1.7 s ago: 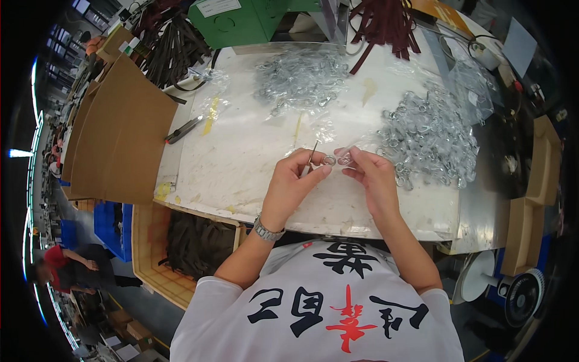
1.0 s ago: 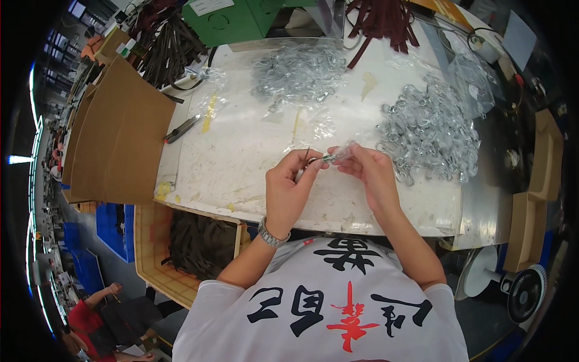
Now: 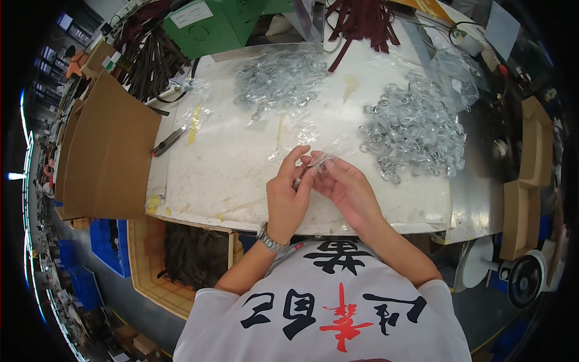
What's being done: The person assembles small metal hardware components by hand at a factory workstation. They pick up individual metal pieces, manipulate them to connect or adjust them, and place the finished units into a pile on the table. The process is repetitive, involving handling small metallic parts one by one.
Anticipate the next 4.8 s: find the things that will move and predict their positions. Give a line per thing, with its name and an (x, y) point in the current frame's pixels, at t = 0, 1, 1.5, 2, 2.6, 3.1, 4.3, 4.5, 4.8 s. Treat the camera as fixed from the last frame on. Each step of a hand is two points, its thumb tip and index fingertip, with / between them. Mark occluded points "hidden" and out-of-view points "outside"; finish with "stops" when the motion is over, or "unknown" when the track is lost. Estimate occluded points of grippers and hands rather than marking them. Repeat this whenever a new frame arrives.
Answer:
thin pointed metal tool: (301, 176) (287, 155) (290, 158) (266, 142) (284, 115) (298, 96) (273, 127) (271, 131) (270, 137)
silver snap hook: (317, 164) (297, 167) (295, 169) (289, 173) (314, 181) hidden hidden hidden hidden
small clear plastic sleeve: (322, 161) (298, 163) (296, 166) (290, 174) (314, 180) hidden hidden hidden hidden
silver snap hook: hidden hidden hidden hidden hidden hidden (291, 135) (298, 143) (283, 149)
small clear plastic sleeve: hidden hidden hidden hidden hidden hidden (300, 141) (304, 150) (300, 154)
left hand: (311, 171)/(306, 148) (304, 163)/(304, 166) (306, 170)/(309, 170) (271, 144)/(279, 138) (307, 190)/(318, 175) (297, 103)/(296, 98) (287, 135)/(289, 131) (295, 142)/(297, 143) (282, 137)/(279, 144)
right hand: (331, 159)/(314, 156) (315, 181)/(313, 178) (310, 190)/(310, 186) (319, 191)/(320, 199) (322, 188)/(321, 191) (413, 135)/(418, 113) (303, 148)/(300, 152) (310, 156)/(310, 166) (309, 158)/(309, 164)

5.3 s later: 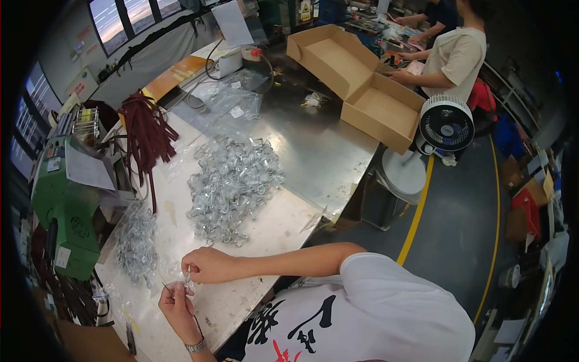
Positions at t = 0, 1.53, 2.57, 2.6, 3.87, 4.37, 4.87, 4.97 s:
thin pointed metal tool: (168, 291) (178, 285) hidden hidden (168, 286) (179, 294) (181, 295) (171, 296)
silver snap hook: (185, 289) (189, 277) (192, 274) (192, 274) (186, 285) (196, 291) stops
small clear plastic sleeve: (187, 279) (189, 266) (192, 271) (192, 271) (184, 285) (193, 291) stops
left hand: (177, 284)/(182, 285) (188, 282)/(193, 277) (195, 280)/(183, 269) (195, 280)/(184, 270) (185, 283)/(188, 286) (191, 286)/(191, 291) (191, 286)/(192, 285) (180, 288)/(181, 285)
right hand: (192, 277)/(191, 272) (189, 268)/(193, 271) (196, 270)/(194, 274) (197, 271)/(195, 275) (199, 283)/(205, 284) (206, 287)/(208, 289) (205, 294)/(208, 290) (205, 294)/(209, 290)

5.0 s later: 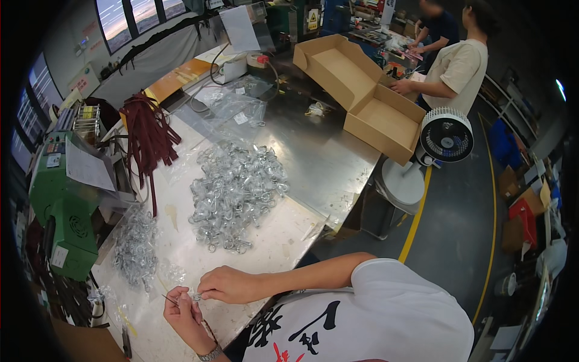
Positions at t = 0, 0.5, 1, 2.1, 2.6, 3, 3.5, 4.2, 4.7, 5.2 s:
thin pointed metal tool: (171, 301) hidden hidden hidden hidden (173, 296) (166, 295) (178, 291) (177, 291) (185, 291)
silver snap hook: hidden hidden hidden (142, 283) (135, 288) (183, 289) (185, 294) (194, 287) (194, 281) (206, 289)
small clear plastic sleeve: hidden hidden hidden hidden hidden (185, 281) (185, 285) (195, 274) (193, 276) (208, 282)
left hand: (181, 293)/(181, 291) (204, 304)/(199, 285) (197, 293)/(195, 280) (146, 283)/(140, 282) (135, 284)/(133, 279) (184, 289)/(181, 285) (174, 291)/(182, 296) (188, 287)/(195, 284) (186, 286)/(190, 282) (190, 285)/(193, 279)
right hand: (207, 300)/(210, 296) (211, 293)/(214, 295) (204, 288)/(210, 290) (219, 296)/(220, 295) (206, 288)/(197, 282) (187, 282)/(192, 281) (186, 284)/(191, 284) (193, 268)/(194, 270) (196, 272)/(192, 268) (208, 284)/(209, 284)

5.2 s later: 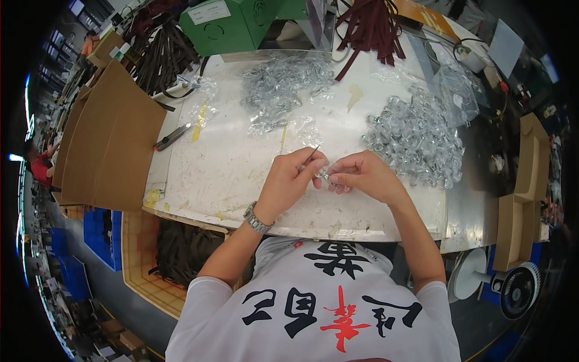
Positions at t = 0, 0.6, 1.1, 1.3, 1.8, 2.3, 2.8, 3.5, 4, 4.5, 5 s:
thin pointed metal tool: (308, 159) (301, 159) (299, 143) hidden hidden hidden hidden (294, 159) (299, 167) (304, 173) (307, 179)
silver snap hook: (326, 177) (328, 166) (337, 177) (345, 154) (316, 164) (321, 165) (311, 172) (314, 163) (322, 162) (329, 162) (332, 170)
small clear plastic sleeve: (333, 175) (336, 164) (339, 167) (348, 148) (318, 154) (323, 156) (315, 167) (344, 156) (340, 158) (340, 157) (346, 156)
left hand: (321, 160)/(326, 159) (315, 161)/(315, 165) (311, 147)/(316, 148) (316, 154)/(318, 147) (322, 167)/(326, 155) (322, 173)/(320, 149) (324, 181)/(324, 157) (317, 165)/(321, 161) (318, 166)/(322, 156) (322, 168)/(324, 151) (322, 175)/(324, 154)
right hand: (333, 177)/(331, 176) (335, 172)/(331, 168) (336, 173)/(331, 170) (341, 159)/(335, 152) (324, 155)/(311, 159) (332, 155)/(317, 161) (332, 157)/(318, 166) (358, 148)/(343, 151) (354, 149)/(340, 151) stops

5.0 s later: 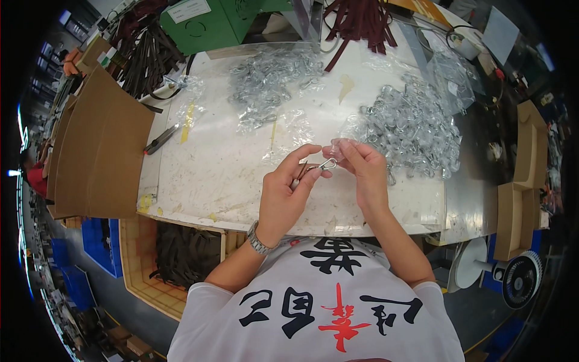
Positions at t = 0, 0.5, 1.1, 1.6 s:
thin pointed metal tool: (299, 176) (297, 171) (304, 167) (284, 155)
silver snap hook: (325, 165) (319, 160) (322, 154) (310, 173)
small clear plastic sleeve: (338, 149) (332, 153) (329, 149) (313, 160)
left hand: (314, 170)/(316, 149) (311, 167)/(311, 144) (318, 164)/(317, 140) (303, 163)/(311, 153)
right hand: (345, 142)/(334, 141) (344, 146)/(329, 142) (331, 158)/(319, 147) (319, 171)/(311, 147)

